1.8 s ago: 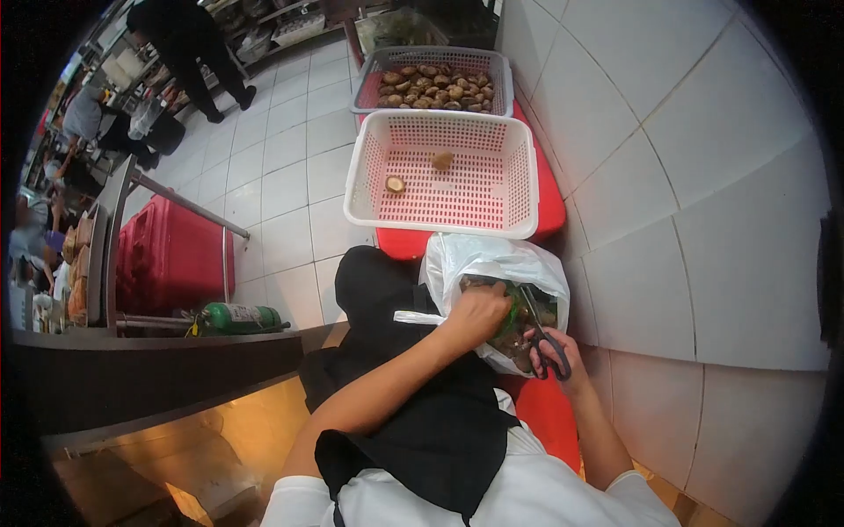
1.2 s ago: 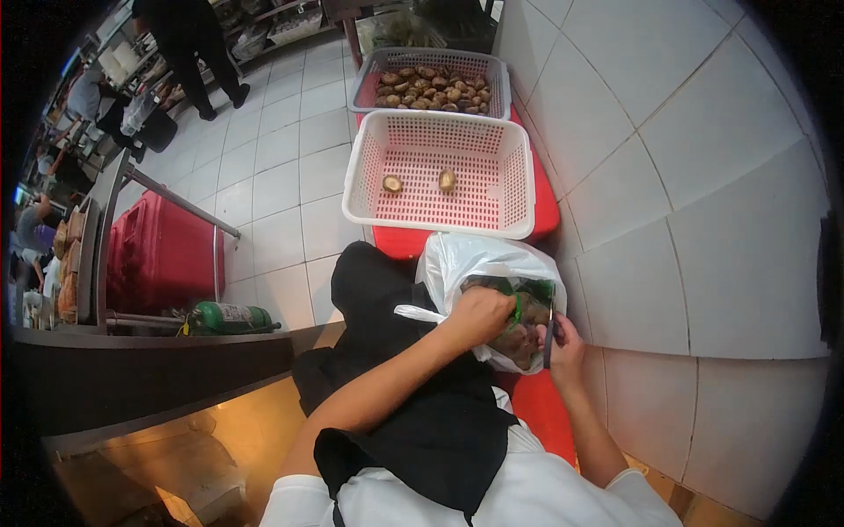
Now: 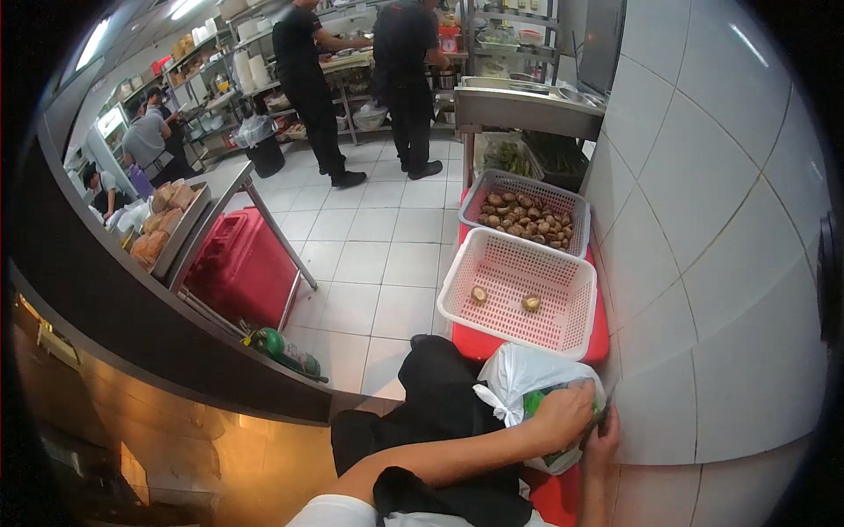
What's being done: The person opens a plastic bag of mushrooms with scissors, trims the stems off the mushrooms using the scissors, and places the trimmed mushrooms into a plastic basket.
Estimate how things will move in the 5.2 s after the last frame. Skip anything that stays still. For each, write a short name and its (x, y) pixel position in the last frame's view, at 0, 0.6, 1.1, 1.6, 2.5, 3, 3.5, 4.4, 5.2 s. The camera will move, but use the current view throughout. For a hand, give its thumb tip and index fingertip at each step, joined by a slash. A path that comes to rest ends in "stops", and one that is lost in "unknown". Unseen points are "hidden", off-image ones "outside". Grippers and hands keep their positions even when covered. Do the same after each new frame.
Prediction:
black-handled scissors: (607, 411) (566, 408) (572, 408) (572, 425) (543, 443) (534, 445) (524, 449) (526, 452) (526, 456)
left hand: (580, 409)/(574, 398) (533, 405)/(534, 390) (516, 423)/(514, 420) (509, 435)/(508, 425) (520, 411)/(522, 399) (514, 410)/(520, 396) (510, 419)/(514, 409) (516, 425)/(516, 406) (506, 389)/(507, 383)
right hand: (593, 422)/(608, 403) (558, 422)/(573, 403) (562, 422)/(577, 405) (563, 438)/(579, 419) (534, 449)/(546, 426) (527, 460)/(541, 437) (519, 463)/(531, 442) (520, 461)/(515, 453) (519, 461)/(531, 451)

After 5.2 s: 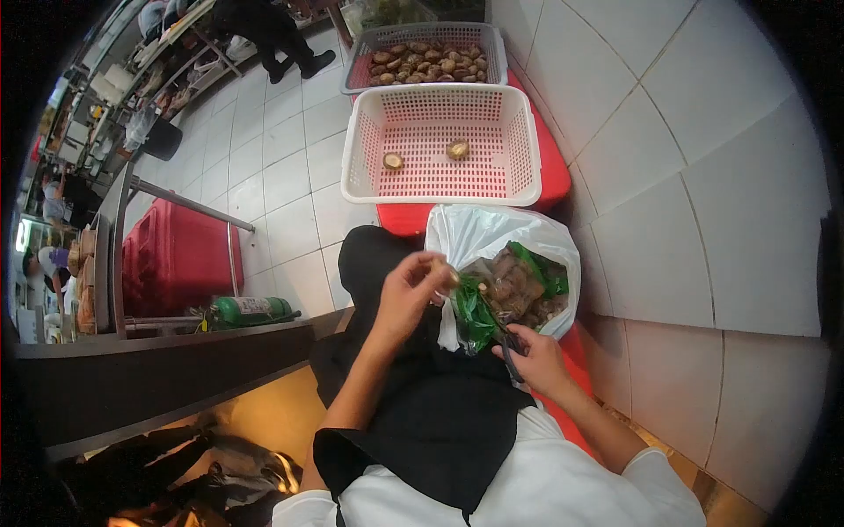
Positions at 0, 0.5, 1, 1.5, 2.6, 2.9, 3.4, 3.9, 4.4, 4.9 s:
black-handled scissors: (504, 340) (506, 333) (534, 326) (544, 313) (524, 305) (524, 308) (537, 318) (540, 323) (536, 321) (552, 327)
green and clear mushroom bag: (496, 295) (496, 295) (500, 298) (499, 295) (479, 305) (477, 307) (505, 326) stops
shiitake mushroom: (447, 277) (459, 151) (500, 147) stops
shiitake mushroom: hidden hidden hidden hidden hidden hidden (494, 279) (506, 287) (506, 295) (487, 258)
left hand: (443, 270)/(445, 259) (427, 211)/(419, 201) (481, 295)/(478, 287) (479, 324)/(492, 281) (475, 327)/(476, 318) (473, 330)/(471, 322) (491, 276)/(493, 262) (505, 280)/(504, 270) (507, 284)/(510, 277) (479, 241)/(483, 240)
right hand: (495, 349)/(509, 331) (499, 349)/(513, 330) (523, 343)/(528, 324) (531, 320)/(535, 305) (513, 314)/(518, 300) (513, 319)/(518, 303) (531, 342)/(543, 306) (547, 349)/(547, 307) (543, 345)/(545, 309) (538, 339)/(546, 317)

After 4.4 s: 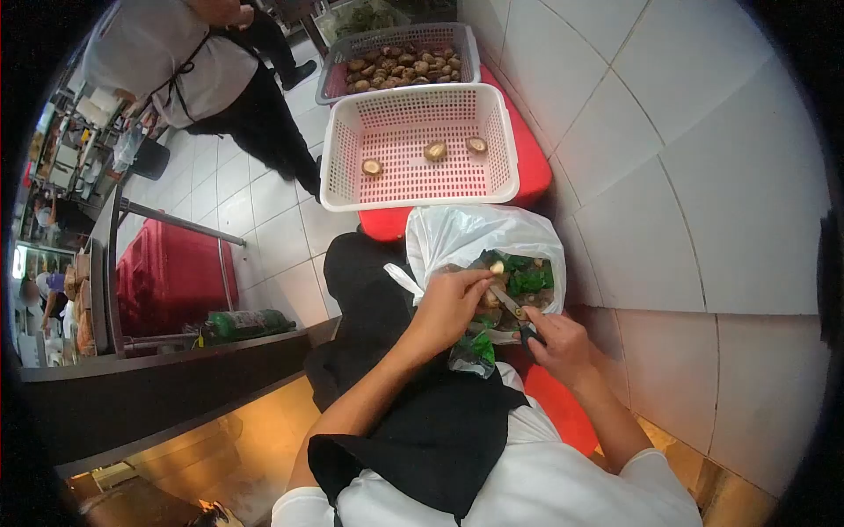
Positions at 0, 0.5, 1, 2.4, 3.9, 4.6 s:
black-handled scissors: (520, 318) (538, 322) (522, 318) (510, 321) (521, 338) (529, 325)
green and clear mushroom bag: (479, 332) (479, 332) (465, 308) (465, 323) stops
shiitake mushroom: (491, 292) (468, 257) (425, 186) (380, 188) stops
shiitake mushroom: hidden hidden hidden (462, 273) (490, 287) (441, 199)
left hand: (486, 282)/(490, 275) (453, 241)/(458, 240) (452, 315)/(453, 308) (450, 277)/(456, 256) (495, 287)/(488, 270) (425, 202)/(405, 182)
right hand: (529, 341)/(527, 305) (524, 335)/(533, 313) (510, 331)/(519, 309) (497, 339)/(511, 303) (508, 347)/(504, 333) (517, 336)/(513, 323)

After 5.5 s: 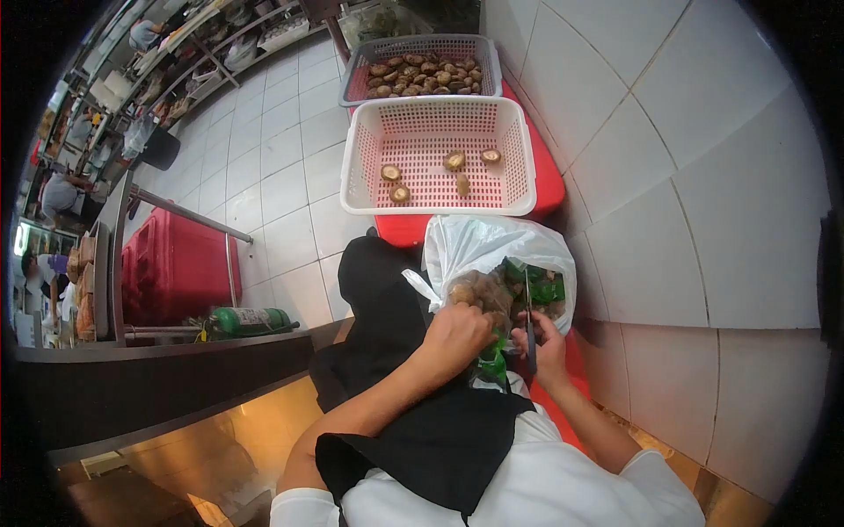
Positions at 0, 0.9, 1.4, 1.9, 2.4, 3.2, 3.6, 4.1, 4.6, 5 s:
black-handled scissors: (530, 324) (530, 310) (535, 319) (522, 329) (539, 334) (529, 348) (546, 332) (531, 335) (536, 326) (504, 317)
green and clear mushroom bag: (485, 320) (488, 316) (475, 319) (492, 336) (492, 336) (492, 336) (492, 336) (492, 336) (485, 331) (478, 329)
shiitake mushroom: hidden hidden hidden (461, 307) (499, 294) (499, 305) (495, 301) (394, 147) (392, 155) (392, 155)
left hand: (485, 338)/(483, 323) (485, 328)/(497, 308) (473, 326)/(475, 297) (468, 318)/(471, 288) (507, 305)/(513, 279) (509, 302)/(510, 292) (505, 290)/(513, 285) (442, 275)/(441, 267) (472, 359)/(485, 334) (462, 330)/(459, 299)
right hand: (512, 332)/(520, 316) (513, 322)/(524, 305) (519, 333)/(531, 312) (510, 344)/(526, 317) (538, 357)/(547, 323) (524, 361)/(525, 340) (540, 343)/(532, 333) (522, 351)/(520, 333) (516, 338)/(534, 313) (497, 333)/(510, 304)

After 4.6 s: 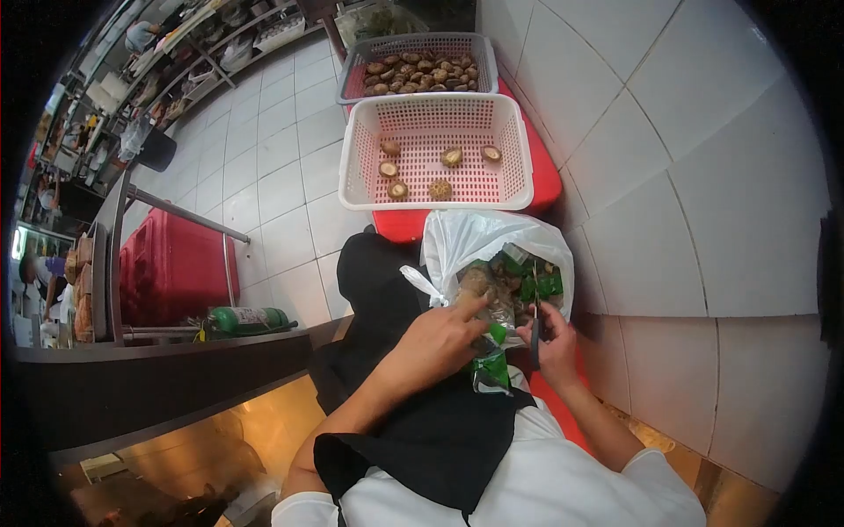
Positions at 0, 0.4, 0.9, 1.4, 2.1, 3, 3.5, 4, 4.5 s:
black-handled scissors: (535, 319) (504, 309) (520, 283) (510, 306) (531, 308) (535, 312) (535, 328) (546, 320) (540, 313)
green and clear mushroom bag: (485, 323) (478, 322) (472, 310) (477, 301) (494, 322) (494, 322) (494, 322) (494, 322) (488, 299)
shiitake mushroom: hidden hidden hidden hidden (480, 270) (506, 287) (499, 292) (472, 146) (472, 145)
left hand: (473, 351)/(485, 326) (462, 323)/(458, 292) (441, 302)/(439, 280) (461, 314)/(464, 303) (472, 275)/(477, 247) (507, 275)/(512, 273) (499, 280)/(499, 275) (480, 270)/(478, 266) (495, 335)/(495, 331)
right hand: (516, 331)/(533, 306) (497, 326)/(510, 296) (508, 298)/(519, 271) (490, 318)/(509, 290) (520, 332)/(534, 293) (545, 334)/(541, 298) (527, 346)/(537, 318) (532, 332)/(543, 313) (523, 324)/(533, 304)

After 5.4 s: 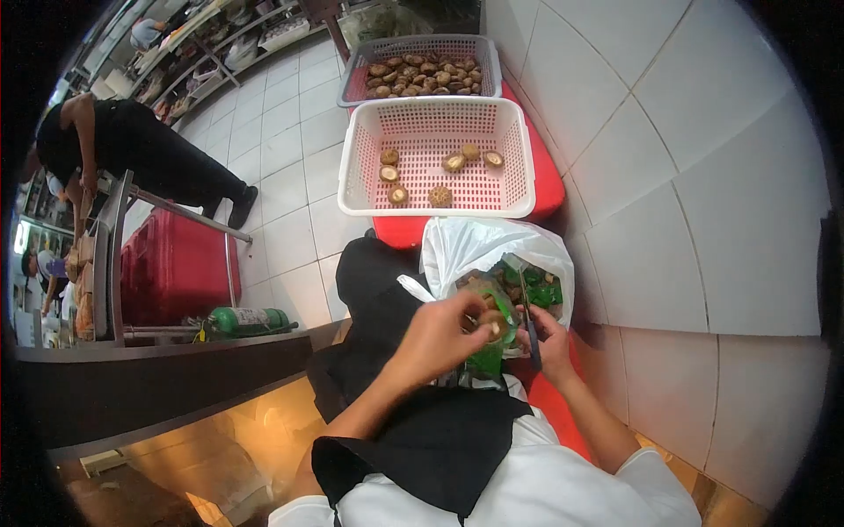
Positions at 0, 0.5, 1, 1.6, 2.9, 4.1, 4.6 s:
green and clear mushroom bag: (488, 316) (483, 336) stops
shiitake mushroom: (489, 323) (498, 272) (501, 286) (497, 292) (427, 155) (432, 142) (432, 142)
left hand: (488, 327)/(482, 305) (491, 268)/(494, 253) (504, 281)/(506, 276) (502, 289)/(497, 287) (457, 268)/(452, 261) (466, 303)/(467, 277) (458, 264)/(486, 261)
right hand: (516, 334)/(520, 309) (537, 340)/(541, 303) (544, 339)/(541, 303) (528, 354)/(531, 321) (522, 345)/(523, 328) (514, 348)/(526, 316) (512, 346)/(522, 312)

